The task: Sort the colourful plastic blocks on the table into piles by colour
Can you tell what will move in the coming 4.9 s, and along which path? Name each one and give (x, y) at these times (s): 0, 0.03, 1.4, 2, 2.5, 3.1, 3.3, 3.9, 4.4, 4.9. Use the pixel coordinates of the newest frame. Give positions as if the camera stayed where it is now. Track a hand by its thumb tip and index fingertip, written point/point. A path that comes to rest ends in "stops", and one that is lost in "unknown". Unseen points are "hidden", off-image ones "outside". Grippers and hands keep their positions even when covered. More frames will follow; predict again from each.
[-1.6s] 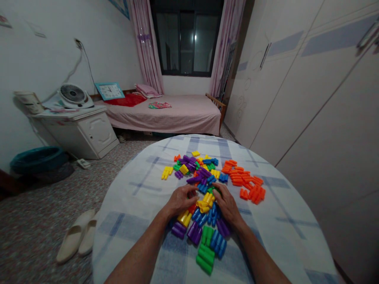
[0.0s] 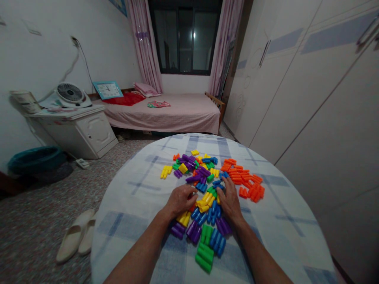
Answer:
purple three-tube block: (193, 231) (193, 231) (193, 231) (193, 231) (193, 231) (193, 231) (193, 231) (193, 231) (193, 235) (191, 239)
large blue block: (217, 242) (217, 242) (217, 242) (217, 242) (217, 242) (217, 242) (217, 242) (216, 244) (217, 253) (217, 257)
left hand: (196, 195)/(198, 194) (196, 195)/(197, 194) (194, 192)/(196, 194) (196, 194)/(197, 195) (195, 194)/(196, 196) (195, 193)/(197, 193) (196, 195)/(197, 196) (194, 191)/(197, 189) (189, 186)/(194, 184) (191, 187)/(195, 185)
right hand: (219, 187)/(221, 177) (219, 187)/(220, 177) (219, 186)/(218, 180) (221, 186)/(217, 181) (220, 187)/(216, 182) (214, 190)/(210, 183) (213, 190)/(208, 184) (202, 202)/(196, 193) (191, 219)/(189, 205) (190, 220)/(187, 208)

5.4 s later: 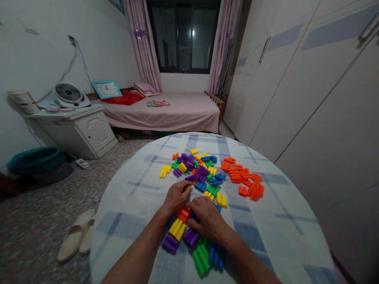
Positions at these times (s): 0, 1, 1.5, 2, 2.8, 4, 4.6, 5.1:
purple three-tube block: (191, 237) (189, 240) (189, 247) (187, 238) (183, 235) (201, 201) stops
large green block: (201, 260) (202, 265) (205, 270) stops
large blue block: (216, 257) (217, 261) (220, 266) stops
left hand: (190, 187)/(194, 185) (191, 187)/(194, 185) (191, 187)/(194, 185) (191, 187)/(194, 185) (191, 187)/(194, 185) (198, 197)/(202, 191) (195, 192)/(198, 189) (196, 181)/(199, 180)
right hand: (190, 220)/(186, 211) (186, 230)/(184, 216) (187, 241)/(183, 219) (188, 223)/(187, 217) (187, 230)/(182, 222) (207, 194)/(204, 189) (222, 185)/(220, 182) (223, 185)/(220, 182)

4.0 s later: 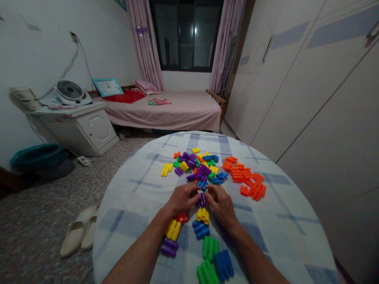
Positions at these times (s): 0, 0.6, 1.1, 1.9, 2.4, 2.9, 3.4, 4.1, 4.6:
small orange block: (177, 155) (177, 155) (177, 155) (177, 155) (177, 155) (174, 153) (158, 157) stops
yellow block: (167, 169) (167, 169) (167, 169) (167, 169) (167, 169) (167, 169) (167, 169) (176, 150) hidden
left hand: (200, 196)/(203, 190) (197, 191)/(200, 188) (198, 180)/(201, 179) (179, 176)/(183, 172) (175, 159)/(180, 153) (173, 157)/(175, 153) (157, 163)/(159, 162) (176, 153)/(174, 152) (192, 171)/(192, 156)
right hand: (209, 193)/(206, 188) (224, 185)/(222, 181) stops

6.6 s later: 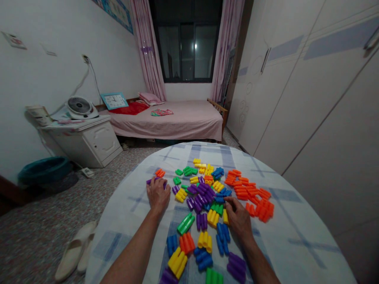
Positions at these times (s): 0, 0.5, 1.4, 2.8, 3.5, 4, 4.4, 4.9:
small purple block: (176, 189) (176, 189) (176, 189) hidden (149, 199) (147, 203) stops
purple block: (194, 189) (194, 189) (194, 189) (194, 189) (194, 189) (194, 189) (193, 193) (185, 186)
left hand: (167, 185)/(168, 182) (167, 177)/(166, 171) (223, 177)/(221, 168) (186, 197)/(186, 186) (170, 189)/(173, 180) (191, 200)/(195, 195) (190, 199)/(192, 186) (186, 193)/(186, 184)

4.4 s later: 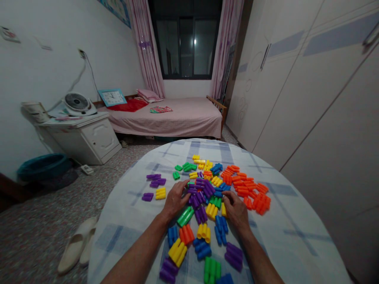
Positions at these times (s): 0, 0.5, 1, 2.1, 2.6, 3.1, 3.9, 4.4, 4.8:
purple three-tube block: (201, 215) (201, 215) (201, 215) (201, 215) (201, 215) (201, 215) (201, 215) (200, 213) (199, 205)
yellow three-tube block: (160, 193) (160, 193) (160, 193) (184, 203) hidden hidden (183, 205) stops
purple block: (192, 188) (185, 180) (161, 182) (146, 184) stops
purple block: (195, 200) (195, 200) (195, 200) (195, 200) (192, 200) (193, 202) (158, 194) stops
left hand: (189, 194)/(191, 181) (185, 188)/(185, 179) (162, 182)/(162, 177) (195, 207)/(196, 191) (196, 204)/(199, 194) (198, 205)/(198, 199) (206, 222)/(210, 199) (206, 230)/(209, 202) (199, 212)/(208, 198)

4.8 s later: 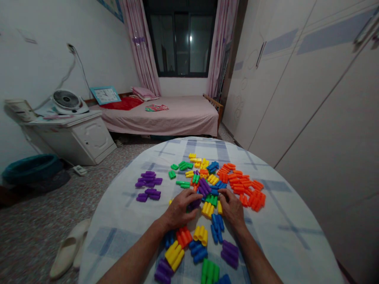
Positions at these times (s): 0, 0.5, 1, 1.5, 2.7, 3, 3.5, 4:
purple three-tube block: (195, 204) (175, 183) (159, 184) stops
left hand: (196, 210)/(204, 196) (176, 190)/(183, 178) (182, 192)/(186, 184) (188, 196)/(190, 188) (209, 199)/(214, 182) (208, 191)/(211, 186) (198, 173)/(201, 170) (195, 174)/(200, 173)

